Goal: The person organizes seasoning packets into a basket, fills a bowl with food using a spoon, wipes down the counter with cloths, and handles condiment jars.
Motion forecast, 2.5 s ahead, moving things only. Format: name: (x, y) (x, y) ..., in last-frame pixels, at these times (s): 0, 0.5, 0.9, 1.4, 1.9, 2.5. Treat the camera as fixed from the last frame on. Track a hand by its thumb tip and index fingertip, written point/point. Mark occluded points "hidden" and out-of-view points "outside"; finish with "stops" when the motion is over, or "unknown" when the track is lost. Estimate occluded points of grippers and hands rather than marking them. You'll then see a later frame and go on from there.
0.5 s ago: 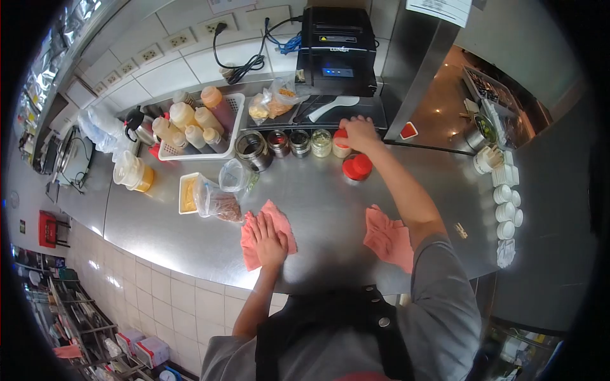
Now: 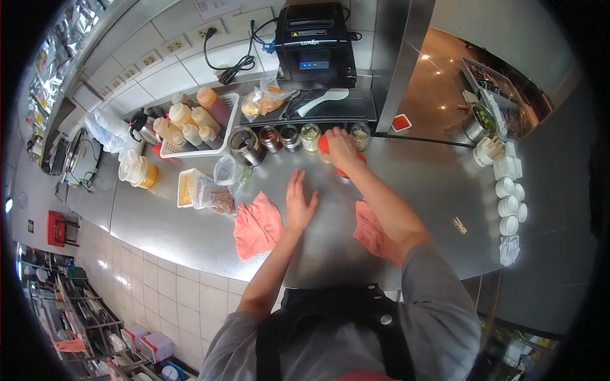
glass condiment jar with red lid: (326, 148) (318, 199) (345, 211) stops
glass jar of pale condiment: (310, 137) (310, 137) (310, 137) (310, 137) (307, 165) (300, 202)
small red jar lid: (349, 158) (350, 160) (350, 161) (330, 134) (302, 156) (300, 193)
left hand: (315, 192)/(302, 169) (327, 207)/(311, 184) (325, 220)/(319, 182) (301, 209)/(299, 178) (308, 195)/(291, 172) (313, 204)/(296, 187)
right hand: (321, 149)/(328, 132) (330, 175)/(335, 153) (355, 169)/(349, 150) (330, 146)/(328, 125) (305, 162)/(300, 149) (287, 184)/(306, 179)

